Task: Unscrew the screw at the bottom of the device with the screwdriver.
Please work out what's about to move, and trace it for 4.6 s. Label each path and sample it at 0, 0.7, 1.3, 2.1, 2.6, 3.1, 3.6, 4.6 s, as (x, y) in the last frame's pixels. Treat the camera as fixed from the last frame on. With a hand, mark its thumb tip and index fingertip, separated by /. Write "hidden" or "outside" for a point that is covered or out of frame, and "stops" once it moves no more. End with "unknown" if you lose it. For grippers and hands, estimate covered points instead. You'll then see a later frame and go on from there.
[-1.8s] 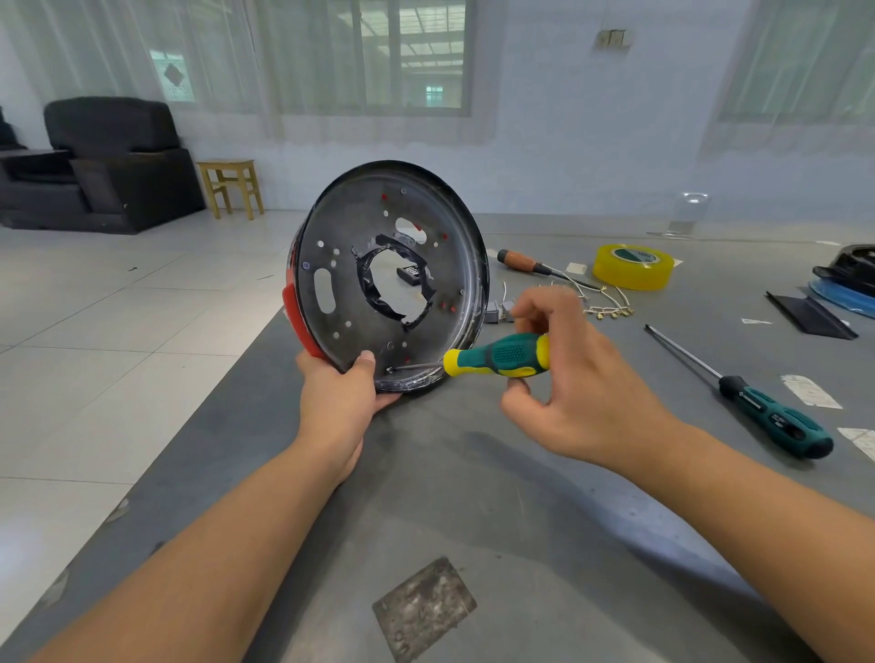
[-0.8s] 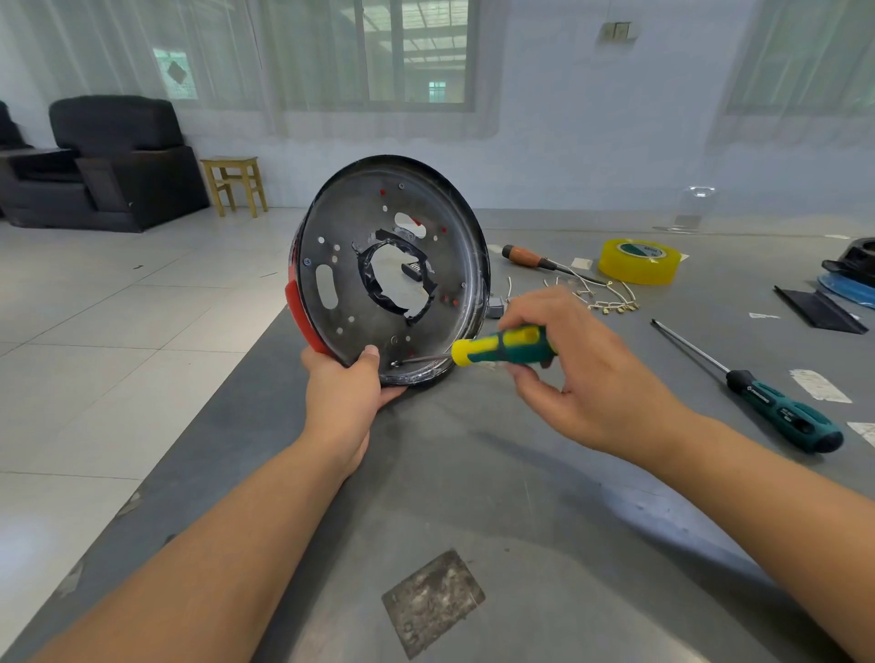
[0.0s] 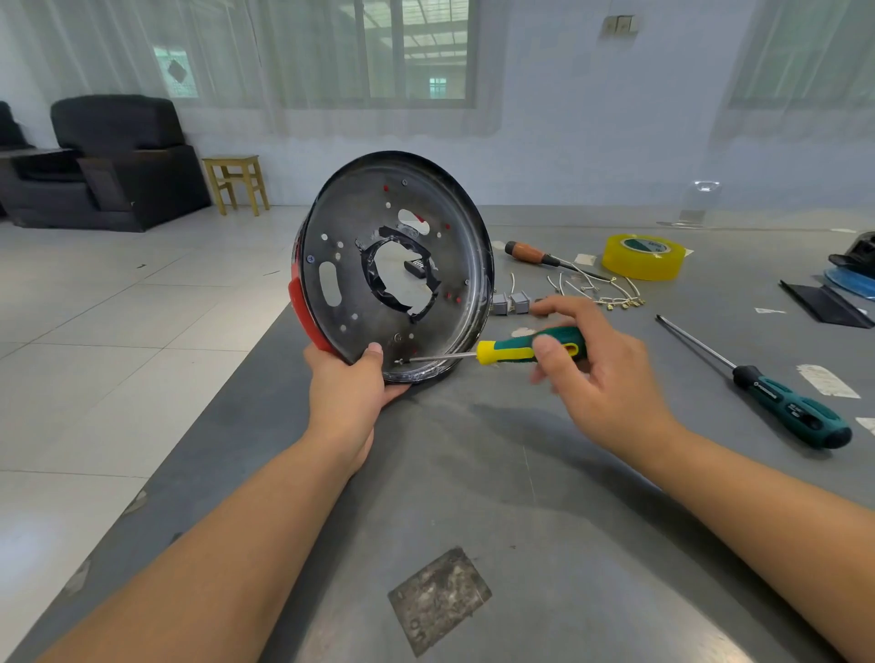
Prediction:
round black and red metal appliance base: (394, 268) (393, 267) (390, 267) (405, 264) (410, 269) (412, 271) (404, 268) (399, 269)
green and yellow screwdriver: (499, 351) (507, 359) (522, 376) (476, 390) stops
right hand: (542, 336)/(533, 314) (540, 363)/(537, 344) (560, 368)/(553, 359) (448, 360)/(455, 363) (429, 362)/(439, 356) (420, 363)/(433, 371) (467, 319)/(466, 321) (612, 318)/(606, 320)

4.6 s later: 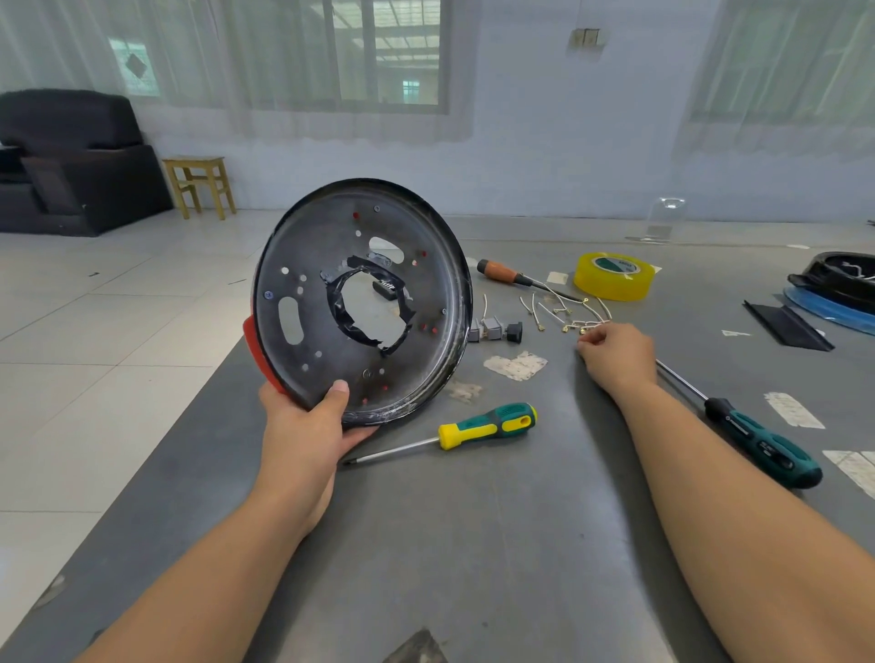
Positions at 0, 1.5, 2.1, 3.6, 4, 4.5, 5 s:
round black and red metal appliance base: (362, 301) (373, 268) (338, 282) (319, 293) (321, 294) stops
green and yellow screwdriver: (454, 435) (454, 435) (454, 435) (465, 415) (464, 416) (464, 418) (459, 422)
small silver screw: hidden hidden hidden (289, 197) (292, 196) (294, 192) (307, 188)
left hand: (338, 381)/(309, 369) (311, 347)/(338, 351) (354, 384)/(351, 358) (327, 395)/(288, 372) (329, 394)/(290, 373) (329, 393)/(287, 371) (327, 390)/(281, 362)
right hand: (585, 343)/(578, 345) (461, 324)/(456, 315) (391, 363)/(400, 346) (488, 422)/(478, 396) (487, 421)/(475, 395) (484, 420)/(473, 394) (479, 426)/(470, 395)

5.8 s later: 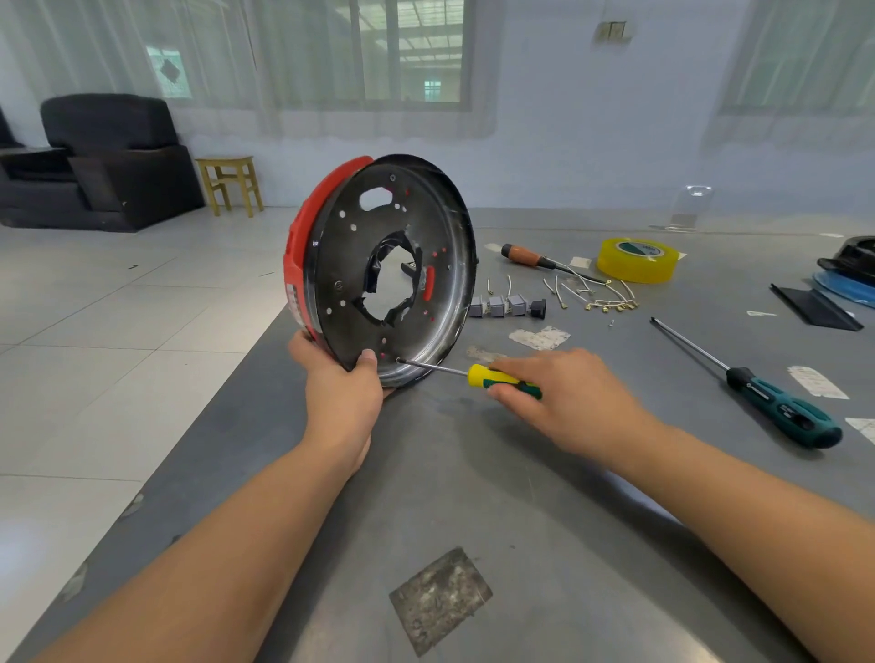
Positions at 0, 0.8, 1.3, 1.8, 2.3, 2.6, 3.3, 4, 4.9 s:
green and yellow screwdriver: (483, 377) (485, 357) (487, 358) (489, 345) (488, 352) (490, 354) (493, 353) (496, 351) (509, 344)
small silver screw: (392, 176) (367, 176) stops
right hand: (493, 383)/(493, 370) (525, 304)/(512, 350) (512, 375)/(501, 332) (517, 333)/(528, 323) (530, 357)/(522, 313) (533, 350)/(528, 302) (532, 322)/(541, 307) (536, 323)/(539, 317) (552, 348)/(544, 325)

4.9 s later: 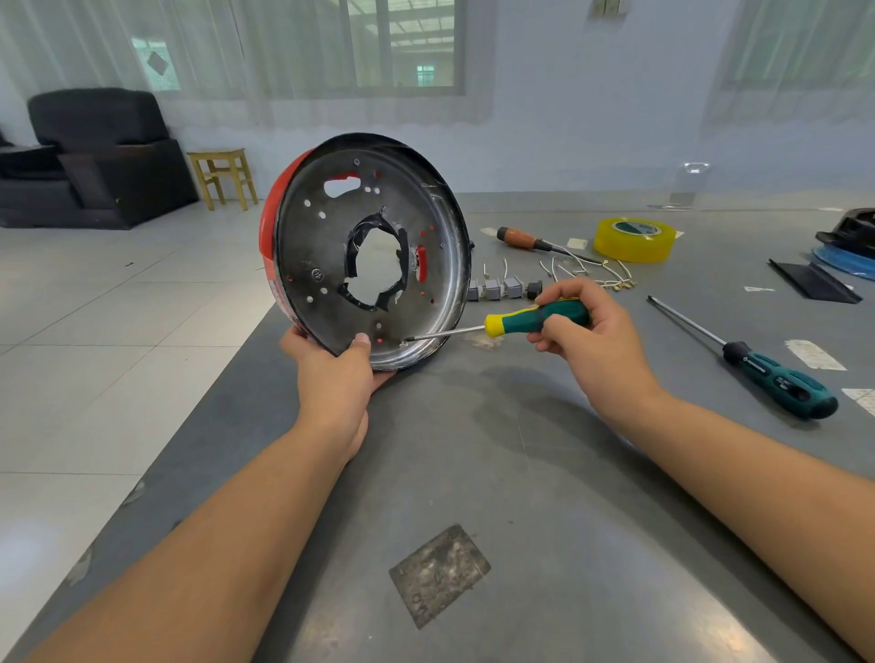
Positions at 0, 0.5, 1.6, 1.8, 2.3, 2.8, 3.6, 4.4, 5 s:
round black and red metal appliance base: (368, 253) (367, 253) (399, 308) (396, 292) (381, 256) (395, 256) (384, 256) stops
green and yellow screwdriver: (503, 324) (519, 325) (521, 349) (520, 350) (498, 376) stops
small silver screw: (406, 339) (416, 338) (416, 419) (416, 419) (416, 419) hidden hidden hidden (612, 305)
small silver screw: (355, 161) (353, 162) hidden hidden (357, 176) (379, 169) (362, 176) (370, 171) (370, 172)
left hand: (362, 335)/(327, 319) (364, 335)/(328, 318) (346, 311)/(355, 336) (350, 324)/(354, 335) (362, 337)/(333, 320) (367, 337)/(341, 319) (363, 331)/(329, 316) stops
right hand: (547, 327)/(538, 304) (567, 324)/(561, 305) (563, 329)/(561, 321) (564, 340)/(561, 326) (516, 387)/(512, 368) (390, 407)/(390, 391) (587, 309)/(571, 309) (635, 295)/(625, 279) (627, 299)/(619, 267)

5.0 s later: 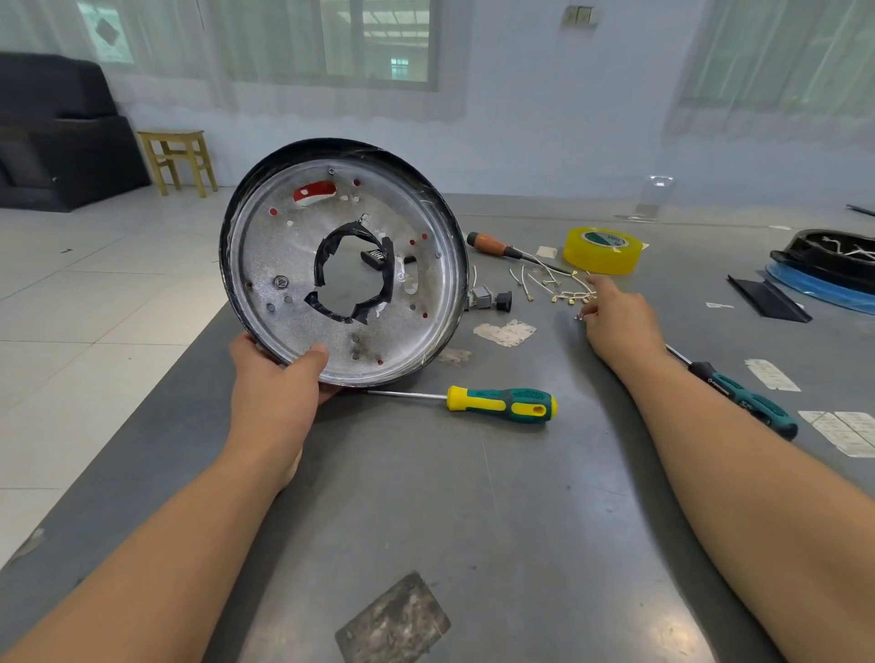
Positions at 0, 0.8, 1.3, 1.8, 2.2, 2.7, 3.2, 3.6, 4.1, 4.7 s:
round black and red metal appliance base: (344, 262) (353, 262) (368, 244) (347, 252) (342, 237) (296, 248) (280, 248) (307, 251) (320, 249) (327, 248)
green and yellow screwdriver: (465, 399) (465, 399) (465, 399) (465, 399) (465, 399) (463, 400) (467, 389) (445, 393) (442, 397) (427, 405)
small silver screw: (330, 170) (346, 166) (358, 232) (370, 296) (380, 346) (335, 351) (317, 351) (339, 360) (340, 362) (332, 363)
left hand: (318, 346)/(280, 323) (299, 334)/(289, 318) (292, 304)/(305, 311) (304, 324)/(314, 321) (360, 348)/(350, 321) (311, 354)/(290, 326) (282, 345)/(253, 317) (303, 352)/(294, 331) (312, 354)/(301, 336) (310, 352)/(284, 321)
right hand: (596, 313)/(589, 280) (480, 297)/(483, 294) (441, 326)/(432, 317) (431, 319)/(424, 312) (382, 347)/(379, 327) (477, 405)/(480, 373) (488, 404)/(483, 383) (467, 407)/(455, 384) (462, 408)/(451, 385) (443, 399)/(444, 424)

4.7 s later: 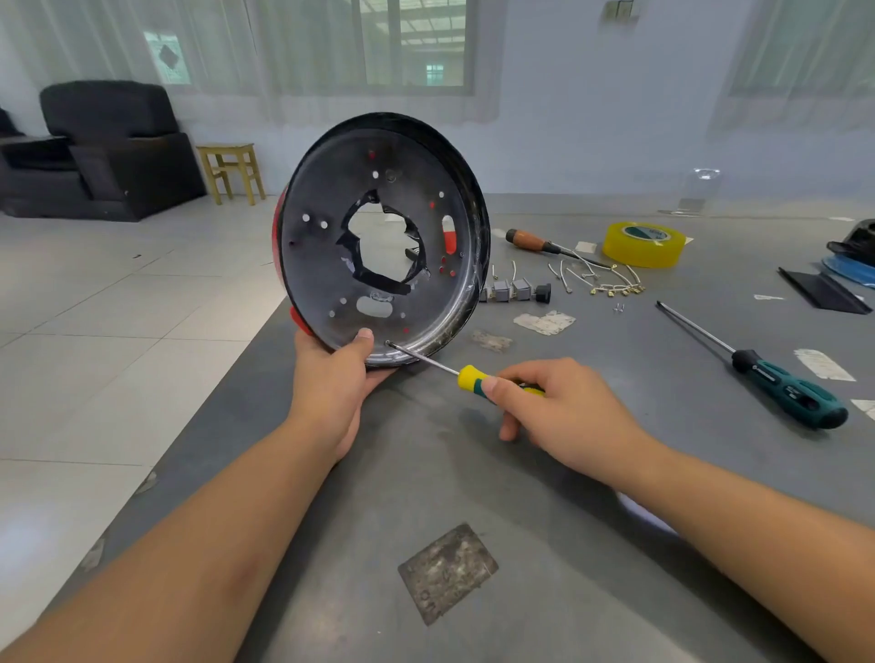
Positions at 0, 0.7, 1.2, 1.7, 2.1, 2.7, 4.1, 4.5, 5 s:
green and yellow screwdriver: (474, 380) (468, 359) (475, 351) (474, 354) (480, 352) (480, 353) (483, 353) stops
right hand: (488, 375)/(488, 400) (511, 388)/(488, 352) (503, 336)/(507, 334) (500, 363)/(513, 315) (518, 349)/(524, 298) (526, 352)/(528, 305) (519, 360)/(531, 301) (517, 367)/(531, 305) (525, 360)/(543, 308)

